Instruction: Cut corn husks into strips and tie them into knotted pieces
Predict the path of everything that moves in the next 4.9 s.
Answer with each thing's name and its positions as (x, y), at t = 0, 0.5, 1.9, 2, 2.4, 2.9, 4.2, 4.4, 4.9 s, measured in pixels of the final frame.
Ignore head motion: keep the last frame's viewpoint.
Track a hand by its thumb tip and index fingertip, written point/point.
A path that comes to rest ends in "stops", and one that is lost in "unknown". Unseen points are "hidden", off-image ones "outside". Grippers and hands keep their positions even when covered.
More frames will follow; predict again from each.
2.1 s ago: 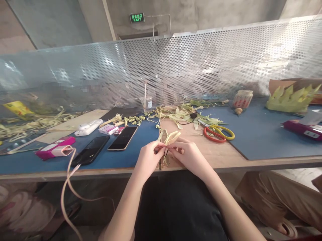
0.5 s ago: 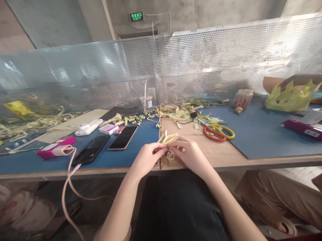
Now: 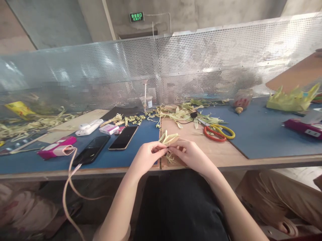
corn husk piece tied with dark cord: (169, 144) (168, 142) (167, 129) (167, 129) stops
left hand: (167, 150)/(168, 150) (167, 148)/(168, 150) (168, 125)/(168, 125) (167, 125)/(167, 125) (167, 127)/(166, 126) (166, 128)/(166, 128) (166, 126)/(166, 125) stops
right hand: (172, 149)/(167, 150) (172, 151)/(169, 153) (171, 128)/(172, 127) (170, 127)/(172, 126) (170, 126)/(171, 125) (168, 127)/(169, 127) (167, 127)/(167, 128) (168, 127)/(166, 128) (167, 129)/(167, 126)

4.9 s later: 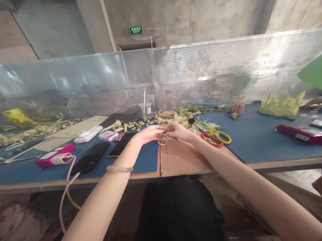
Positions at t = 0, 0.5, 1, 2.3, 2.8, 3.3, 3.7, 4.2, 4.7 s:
corn husk piece tied with dark cord: (164, 136) (164, 135) (165, 134) (165, 133) stops
left hand: (166, 132)/(166, 131) (164, 133)/(164, 131) (166, 134)/(166, 132) (164, 128)/(164, 129) (164, 127)/(163, 130) (162, 132)/(162, 135) (160, 133)/(159, 135) (162, 125)/(163, 128) (164, 127)/(165, 128)
right hand: (166, 135)/(166, 132) (168, 133)/(167, 132) (166, 130)/(167, 130) (166, 126)/(166, 127) (166, 125)/(167, 126) stops

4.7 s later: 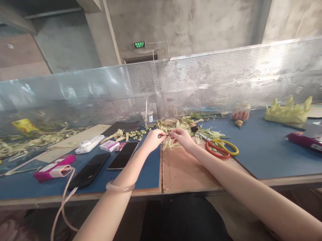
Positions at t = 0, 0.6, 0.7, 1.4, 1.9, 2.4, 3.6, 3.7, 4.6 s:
corn husk piece tied with dark cord: (168, 140) (170, 139) (171, 139) (170, 137) (169, 135) (166, 111) (187, 150) (187, 150) (180, 150)
red and yellow scissors: (215, 146) (215, 146) (215, 146) (215, 146) (215, 146) (215, 146) (216, 123) (215, 124) (189, 137)
left hand: (167, 137)/(167, 137) (168, 136)/(167, 140) (169, 137)/(168, 140) (166, 134)/(166, 136) (169, 131)/(168, 128) (170, 107)/(170, 105) (190, 150)/(192, 149) (189, 149)/(191, 151) (182, 146)/(183, 149)
right hand: (170, 133)/(170, 134) (175, 134)/(174, 136) (175, 134)/(174, 136) (173, 129)/(174, 131) (172, 130)/(172, 131) (200, 126)/(199, 122) (215, 125)/(219, 125) (212, 124)/(214, 127) (184, 147)/(186, 139)

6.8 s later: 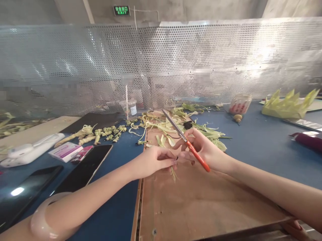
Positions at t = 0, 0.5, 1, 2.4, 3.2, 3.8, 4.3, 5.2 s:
corn husk piece tied with dark cord: (174, 167) (172, 168) (174, 171) (164, 148) (170, 160) stops
red and yellow scissors: (189, 144) (185, 152) (184, 151) (204, 151) (202, 158) (202, 158) (201, 158) (199, 158)
left hand: (177, 161)/(177, 168) (177, 162)/(178, 166) (178, 165)/(179, 169) (163, 142)/(167, 146) (171, 153)/(173, 157) (173, 154)/(174, 160) stops
right hand: (182, 159)/(186, 143) (181, 167)/(184, 146) (179, 166)/(182, 147) (200, 156)/(207, 154) (200, 163)/(208, 161) (203, 164)/(209, 163) (201, 165)/(207, 164) (199, 164)/(205, 163)

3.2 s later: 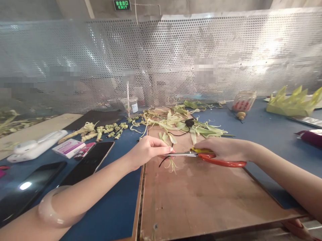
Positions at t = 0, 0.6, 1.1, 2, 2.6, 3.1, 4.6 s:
corn husk piece tied with dark cord: (171, 157) (172, 158) (171, 158) (171, 159) (172, 158) (172, 160) (174, 164)
left hand: (172, 150)/(174, 155) (174, 151)/(175, 157) (174, 152)/(175, 158) (174, 152)/(175, 158) (174, 152)/(175, 158) (174, 153)/(175, 161) (177, 156)/(176, 164)

